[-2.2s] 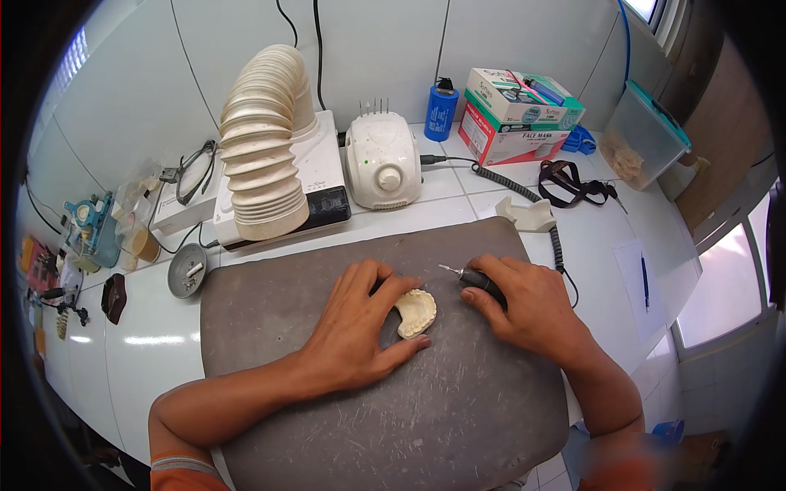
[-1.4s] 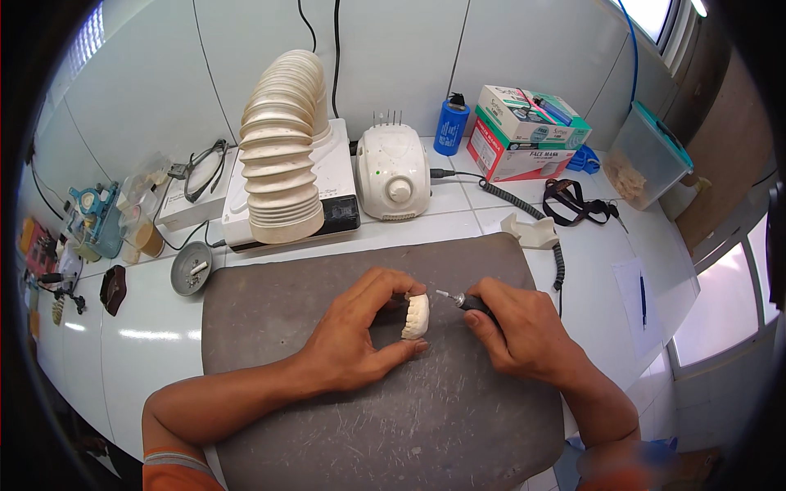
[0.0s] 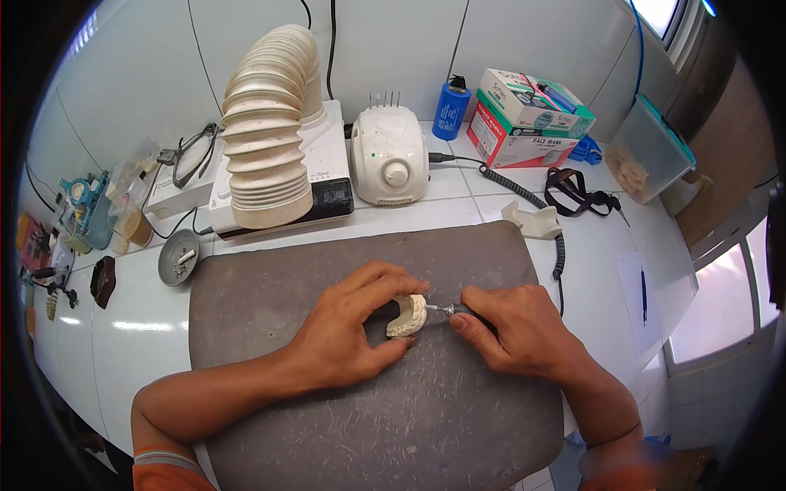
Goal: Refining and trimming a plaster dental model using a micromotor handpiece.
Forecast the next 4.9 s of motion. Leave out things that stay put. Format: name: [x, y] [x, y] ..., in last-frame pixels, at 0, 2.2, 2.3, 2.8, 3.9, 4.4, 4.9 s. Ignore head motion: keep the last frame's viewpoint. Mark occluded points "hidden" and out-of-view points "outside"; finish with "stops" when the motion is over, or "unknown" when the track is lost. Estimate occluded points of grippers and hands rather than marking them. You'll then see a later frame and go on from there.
black micromotor handpiece: [474, 315] [474, 318] [474, 315] [474, 320] hidden [476, 307] [477, 290]

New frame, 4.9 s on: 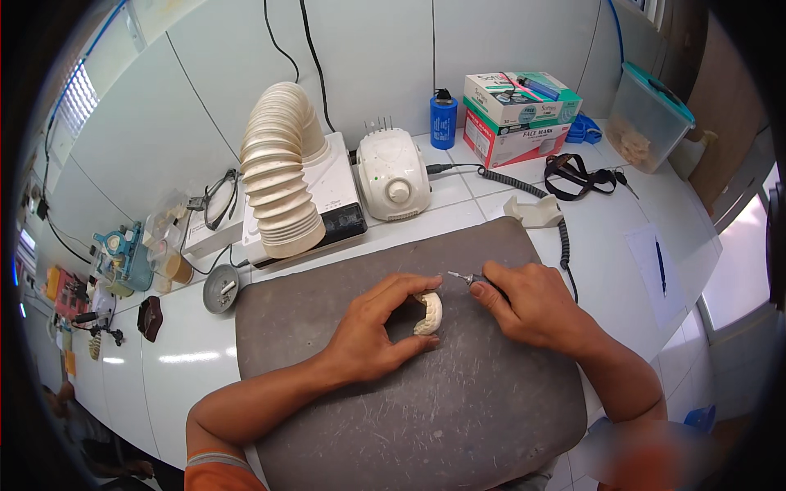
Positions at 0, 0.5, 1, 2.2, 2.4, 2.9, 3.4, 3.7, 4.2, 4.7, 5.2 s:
black micromotor handpiece: [488, 285] [487, 286] [489, 287] [489, 286] [489, 287] [488, 286] [488, 287] [488, 287] [492, 299] [490, 317] [486, 319]

